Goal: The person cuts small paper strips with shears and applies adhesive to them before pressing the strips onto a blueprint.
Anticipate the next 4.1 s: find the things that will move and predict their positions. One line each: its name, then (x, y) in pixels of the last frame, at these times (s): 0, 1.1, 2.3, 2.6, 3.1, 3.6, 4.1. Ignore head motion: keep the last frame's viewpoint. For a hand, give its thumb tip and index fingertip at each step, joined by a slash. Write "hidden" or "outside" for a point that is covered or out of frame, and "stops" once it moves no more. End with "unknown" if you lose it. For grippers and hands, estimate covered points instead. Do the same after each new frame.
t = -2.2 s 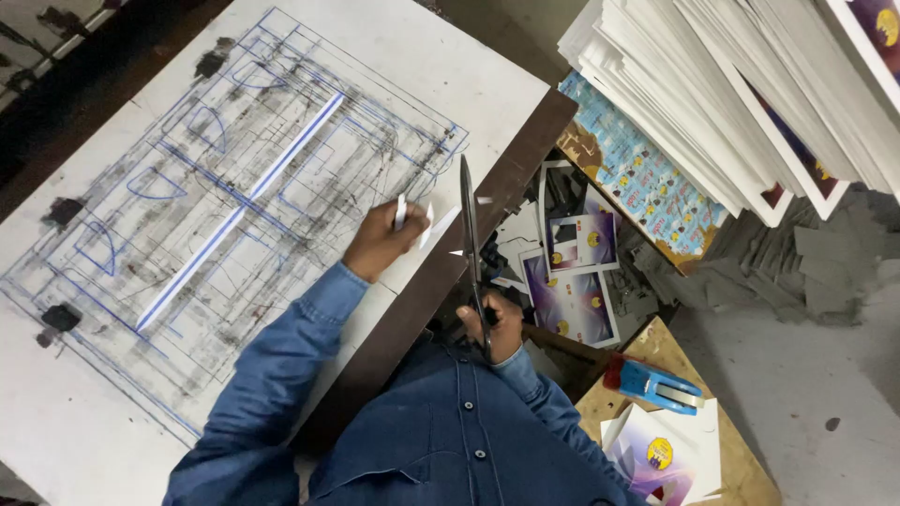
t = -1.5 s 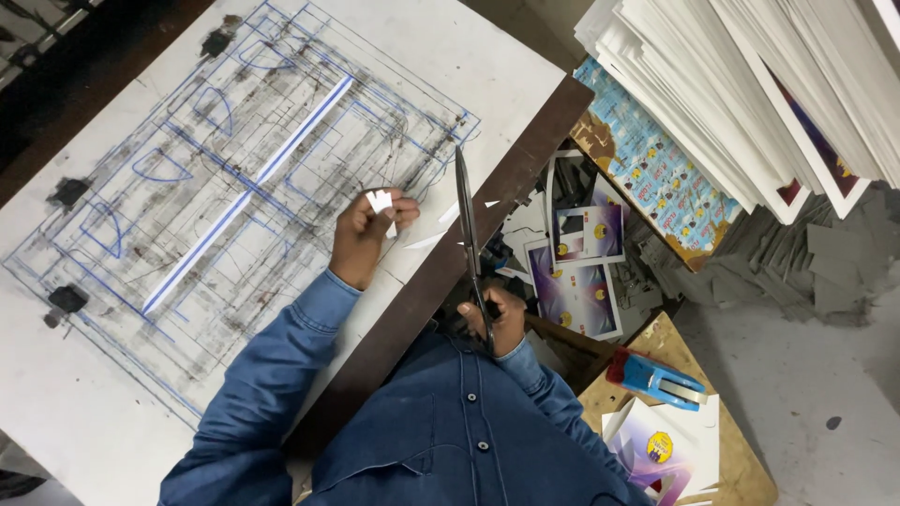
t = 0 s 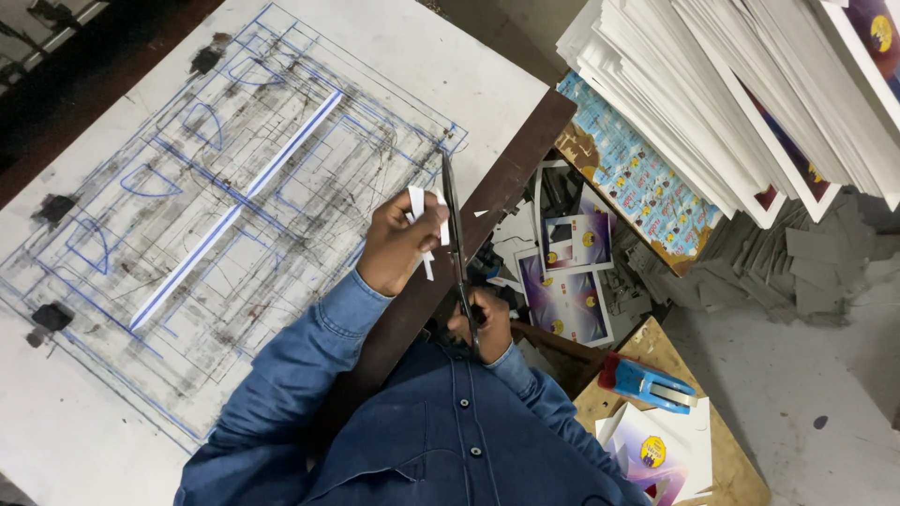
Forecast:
bunch of small white paper strips: (423, 219) (388, 183) (417, 224) (416, 229) (415, 229) (409, 196) (409, 200)
left hand: (439, 214)/(438, 210) (410, 186)/(400, 184) (429, 216)/(427, 211) (441, 226)/(437, 226) (438, 228)/(437, 225) (431, 187)/(425, 189) (433, 190)/(424, 190)
right hand: (446, 321)/(462, 315) (457, 307)/(464, 313) (453, 326)/(455, 310) (452, 329)/(452, 310) (444, 315)/(459, 316) (453, 334)/(453, 310) (452, 330)/(454, 307)

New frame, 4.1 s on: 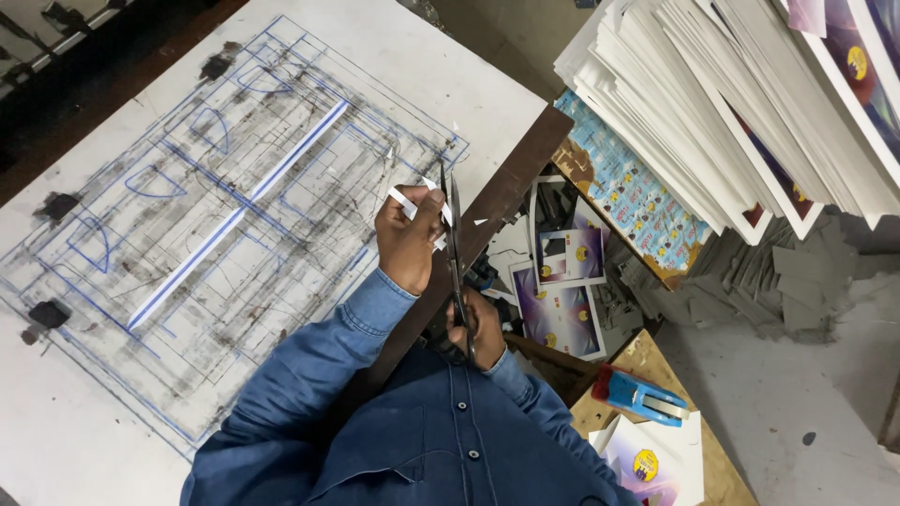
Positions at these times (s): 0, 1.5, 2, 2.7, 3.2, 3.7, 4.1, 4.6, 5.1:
bunch of small white paper strips: (413, 207) (405, 215) (430, 242) (429, 248) (430, 213) (427, 216) (393, 221) (369, 223) (426, 236)
left hand: (437, 197)/(428, 197) (412, 213)/(427, 212) (452, 238)/(445, 233) (455, 248)/(446, 247) (434, 193)/(427, 198) (434, 200)/(427, 204) (416, 217)/(419, 212) (379, 224)/(389, 210) (440, 236)/(434, 231)
right hand: (452, 335)/(454, 314) (448, 327)/(458, 322) (460, 345)/(456, 316) (448, 340)/(465, 323) (454, 344)/(457, 317) (444, 339)/(459, 319) (455, 313)/(466, 322) (449, 315)/(461, 320) (450, 337)/(456, 318)

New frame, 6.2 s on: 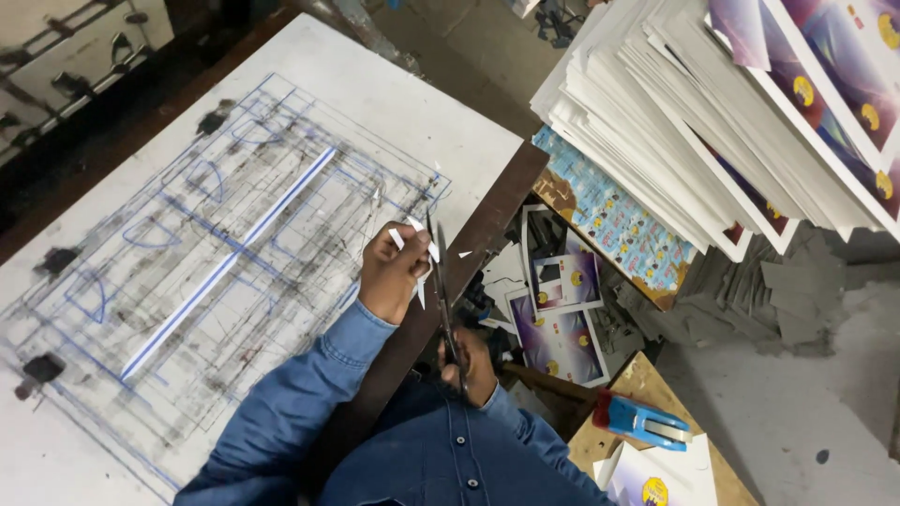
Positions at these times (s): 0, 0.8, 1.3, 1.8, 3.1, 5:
large metal shears: (442, 298) (443, 298) (440, 297) (438, 294) (436, 293) outside
bunch of small white paper strips: (409, 245) (384, 267) (419, 274) (421, 286) (411, 229) (421, 299)
left hand: (421, 238)/(414, 238) (401, 273)/(403, 268) (420, 262)/(416, 256) (427, 268)/(420, 265) (406, 220)/(402, 223) unknown
right hand: (446, 377)/(444, 351) (437, 352)/(458, 354) (442, 381)/(444, 350) (437, 376)/(445, 348) (433, 354)/(450, 350) outside

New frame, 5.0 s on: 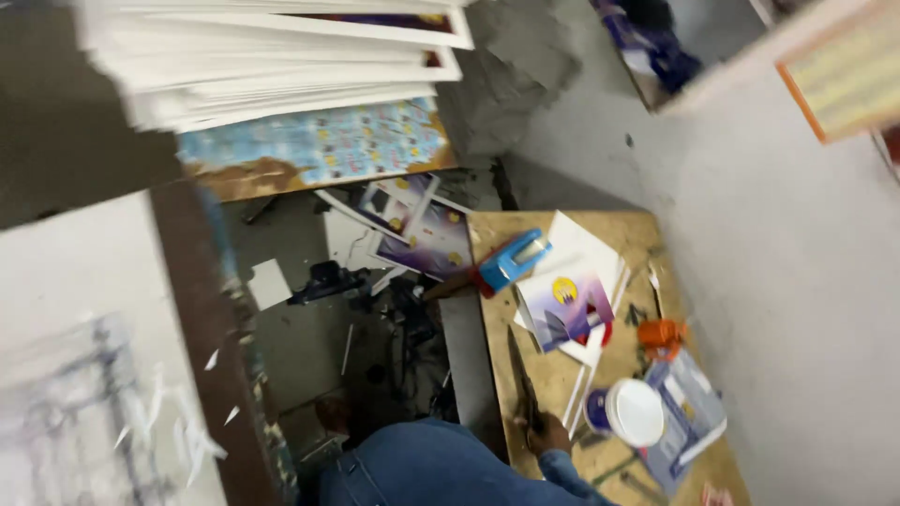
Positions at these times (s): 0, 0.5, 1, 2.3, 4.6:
large metal shears: (523, 387) (525, 341) (519, 360) stops
purple and white glue tub: (626, 412) (626, 412) (613, 364) outside (565, 304)
right hand: (518, 418)/(531, 416) (527, 385)/(538, 367) (582, 346)/(584, 347) outside (586, 331)/(568, 328)

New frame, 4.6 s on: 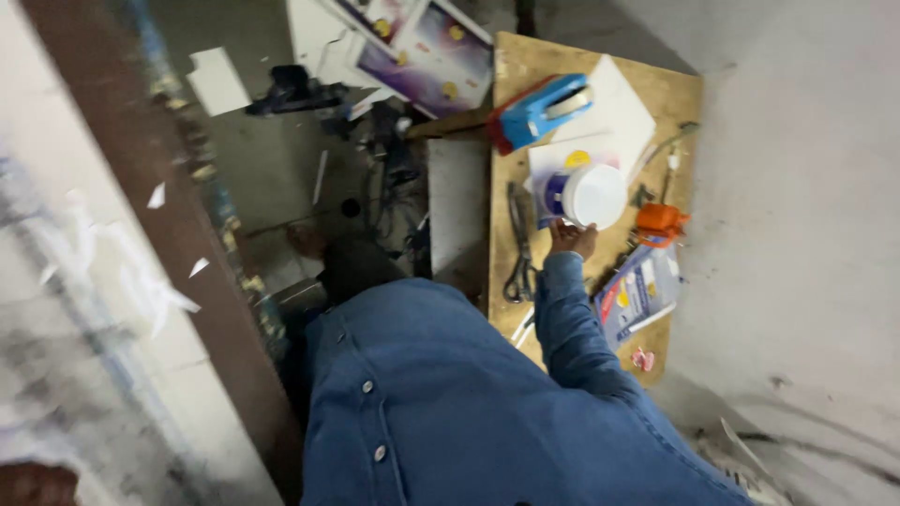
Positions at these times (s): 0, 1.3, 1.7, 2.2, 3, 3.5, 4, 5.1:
purple and white glue tub: (586, 194) (552, 278) hidden hidden hidden hidden hidden hidden
tapered white paper strip: hidden hidden (139, 376) (181, 356) (181, 405) (146, 393) (136, 401) (37, 451)
right hand: (598, 226)/(580, 219) (418, 258)/(411, 254) (165, 357)/(122, 347) (182, 333)/(167, 327) (181, 347)/(157, 335) (154, 348)/(125, 327) (150, 373)/(151, 368) (70, 417)/(39, 430)

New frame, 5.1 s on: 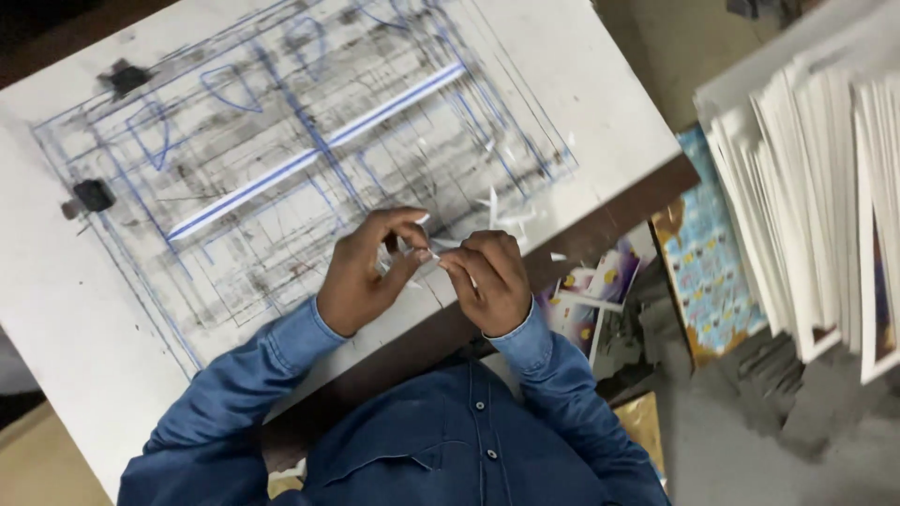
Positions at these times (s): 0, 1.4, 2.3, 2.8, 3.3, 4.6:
tapered white paper strip: (435, 256) (392, 20) (391, 23) (390, 19) stops
left hand: (423, 251)/(416, 209) (376, 4)/outside (379, 11)/outside (375, 5)/outside (377, 12)/outside (481, 190)/(518, 168)
right hand: (450, 260)/(453, 253) (437, 46)/(401, 35) (440, 46)/(400, 36) (440, 44)/(401, 37) (441, 43)/(400, 34) (440, 24)/outside

